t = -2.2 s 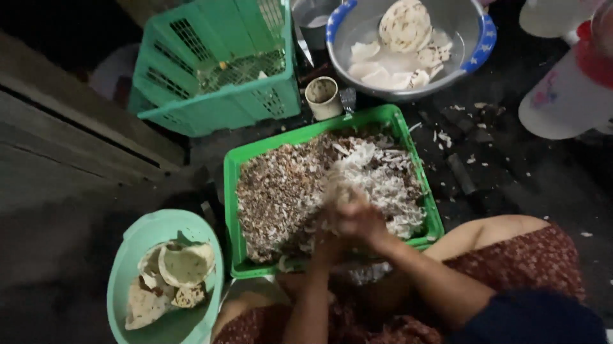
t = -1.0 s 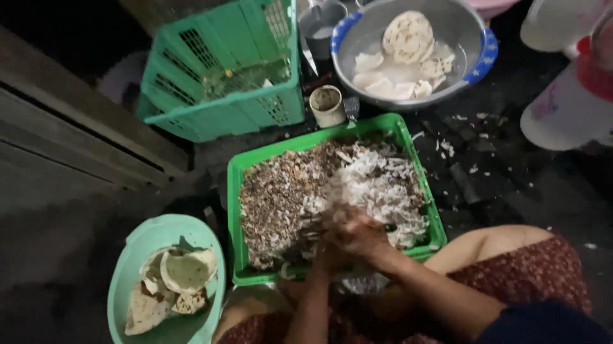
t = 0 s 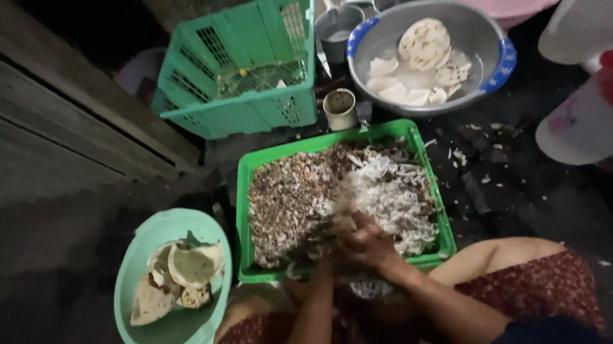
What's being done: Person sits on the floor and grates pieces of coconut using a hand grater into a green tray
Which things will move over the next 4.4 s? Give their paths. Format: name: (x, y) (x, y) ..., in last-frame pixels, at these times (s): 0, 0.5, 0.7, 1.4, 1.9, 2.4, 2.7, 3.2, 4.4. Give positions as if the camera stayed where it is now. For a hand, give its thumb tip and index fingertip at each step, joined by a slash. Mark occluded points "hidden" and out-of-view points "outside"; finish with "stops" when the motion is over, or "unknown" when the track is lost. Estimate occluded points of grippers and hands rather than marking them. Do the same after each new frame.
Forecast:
curved white coconut piece: (344, 225) (345, 227) (346, 224) (338, 228) (339, 245) (331, 240) (339, 245) (336, 237) (340, 236)
thin dark hand grater: (336, 198) (326, 207) (335, 202) (357, 196) (346, 202) (332, 203) (335, 204) hidden (329, 204)
left hand: (339, 254)/(339, 246) (364, 240)/(347, 212) (362, 246)/(349, 215) (339, 239)/(322, 224) (344, 248)/(338, 229) (343, 242)/(322, 223) (341, 244)/(338, 229) (333, 246)/(332, 233) (337, 233)/(327, 215)
right hand: (336, 228)/(340, 214) (330, 218)/(342, 218) (342, 210)/(344, 214) (350, 214)/(354, 209) (345, 218)/(345, 214) (336, 219)/(335, 216) (336, 215)/(334, 213) (335, 221)/(334, 214) (334, 209)/(332, 202)

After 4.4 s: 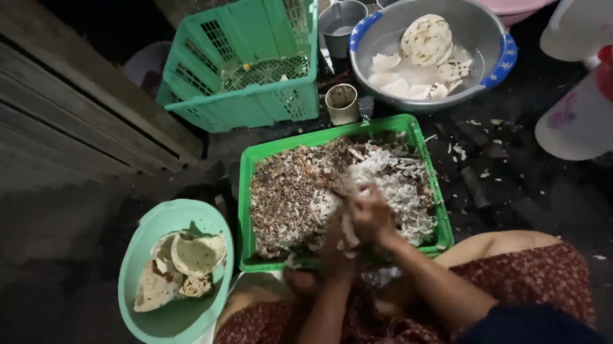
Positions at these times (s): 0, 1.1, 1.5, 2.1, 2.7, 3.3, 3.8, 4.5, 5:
curved white coconut piece: (350, 228) (344, 222) (342, 220) (341, 225) (339, 227) (336, 230) (348, 227) stops
thin dark hand grater: (340, 196) (338, 189) (337, 186) (336, 189) hidden hidden (348, 183) (343, 184) (340, 185)
left hand: (347, 225)/(338, 207) (341, 233)/(341, 226) (345, 230)/(342, 208) (349, 237)/(345, 211) (346, 234)/(336, 221) (341, 230)/(337, 217) (350, 241)/(338, 218) (345, 239)/(339, 227) (352, 232)/(336, 210)
right hand: (345, 201)/(342, 195) (331, 224)/(328, 210) (348, 193)/(349, 192) (346, 195)/(348, 189) (339, 202)/(340, 189) (338, 206)/(334, 206) (353, 197)/(351, 187) (335, 220)/(340, 209) (345, 192)/(348, 202)

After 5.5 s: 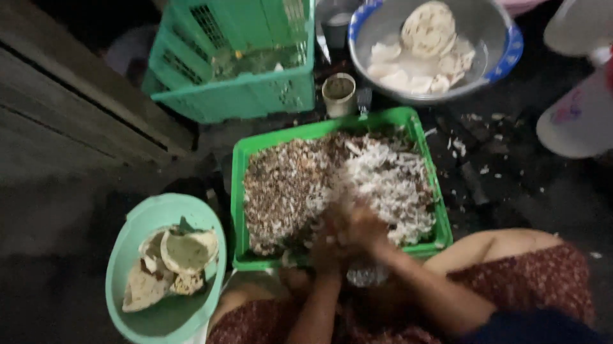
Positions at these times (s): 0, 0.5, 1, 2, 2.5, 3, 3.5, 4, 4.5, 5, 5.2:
curved white coconut piece: (345, 235) (347, 237) (349, 240) hidden hidden hidden hidden (340, 248) (337, 241) (333, 232) (333, 239)
thin dark hand grater: (338, 195) (337, 199) (337, 203) hidden hidden hidden hidden (329, 211) (329, 205) (330, 199) (331, 196)
left hand: (348, 239)/(341, 228) (352, 254)/(343, 235) (355, 249)/(341, 223) (333, 253)/(330, 231) unknown
right hand: (339, 225)/(331, 213) (336, 227)/(334, 227) (341, 217)/(345, 203) (353, 240)/(352, 230) (323, 213)/(320, 204) (327, 204)/(317, 193) (331, 248)/(321, 228) (335, 221)/(338, 217) (332, 236)/(335, 215) (331, 222)/(329, 212) (337, 219)/(348, 206)

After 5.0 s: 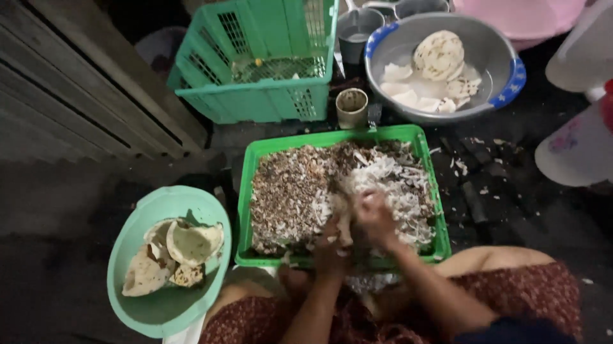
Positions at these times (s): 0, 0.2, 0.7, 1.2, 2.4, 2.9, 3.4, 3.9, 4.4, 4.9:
curved white coconut piece: (344, 222) (345, 228) (285, 239) (295, 234) (432, 216) (409, 202) (412, 202) (417, 195) (418, 186) (394, 184)
thin dark hand grater: (343, 191) (344, 189) (319, 222) (280, 274) (455, 192) (399, 200) (412, 177) (423, 156) (393, 186) (416, 139)
left hand: (355, 238)/(333, 214) (342, 227)/(341, 218) (304, 255)/(300, 250) (291, 249)/(296, 244) (426, 231)/(424, 194) (409, 217)/(408, 214) (417, 227)/(402, 208) (416, 202)/(403, 188) (415, 198)/(413, 184) (390, 186)/(386, 167)
right hand: (343, 212)/(342, 203) (349, 210)/(359, 199) (304, 243)/(302, 236) (300, 267)/(299, 260) (456, 201)/(449, 198) (417, 203)/(417, 198) (425, 187)/(421, 183) (428, 174)/(431, 179) (418, 183)/(415, 180) (427, 151)/(422, 153)

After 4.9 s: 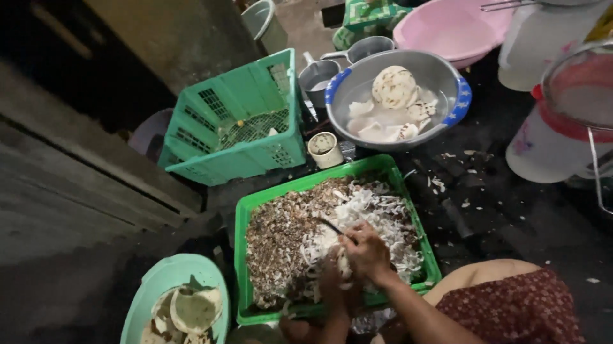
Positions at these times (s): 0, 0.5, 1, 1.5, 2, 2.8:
curved white coconut piece: (344, 263) (342, 266) (339, 260) (356, 266) (349, 276) (354, 266)
thin dark hand grater: (332, 227) (342, 226) (358, 210) (366, 228) (352, 242) (331, 267)
left hand: (340, 265)/(333, 247) (337, 267)/(333, 254) (345, 256)/(340, 238) (366, 288)/(348, 253) (352, 288)/(338, 265) (352, 295)/(347, 287)
right hand: (341, 239)/(342, 238) (345, 234)/(347, 236) (358, 224)/(362, 221) (365, 241)/(359, 238) (349, 256)/(352, 248) (340, 278)/(344, 270)

